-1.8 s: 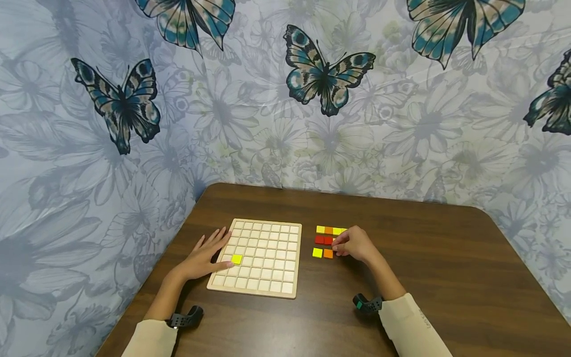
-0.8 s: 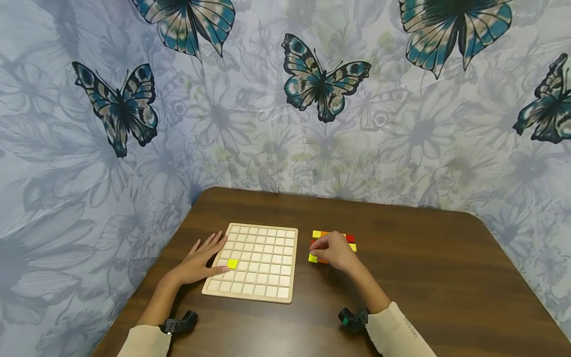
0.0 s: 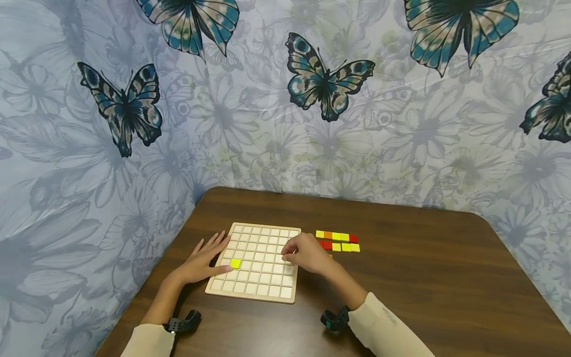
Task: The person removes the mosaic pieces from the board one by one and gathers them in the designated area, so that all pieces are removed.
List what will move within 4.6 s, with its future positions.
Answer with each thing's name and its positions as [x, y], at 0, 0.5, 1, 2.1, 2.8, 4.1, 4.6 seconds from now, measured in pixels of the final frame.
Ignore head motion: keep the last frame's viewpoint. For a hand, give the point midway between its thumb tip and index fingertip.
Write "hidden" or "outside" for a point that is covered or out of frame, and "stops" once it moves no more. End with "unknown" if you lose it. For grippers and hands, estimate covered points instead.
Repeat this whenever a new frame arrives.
right hand: [276, 258] [262, 257] [251, 256] [235, 258] [233, 261] stops

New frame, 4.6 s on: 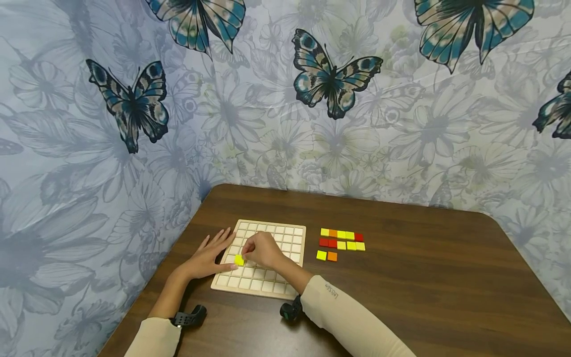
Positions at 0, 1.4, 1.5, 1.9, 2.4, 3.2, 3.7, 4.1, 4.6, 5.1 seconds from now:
yellow square mosaic tile: [240, 260] [262, 259] [264, 259] [275, 261] [292, 261] [308, 256] [317, 250] [324, 249] [333, 249] [341, 249]
right hand: [236, 256] [257, 254] [260, 255] [270, 256] [287, 257] [303, 254] [313, 247] [320, 246] [330, 246] [338, 245]

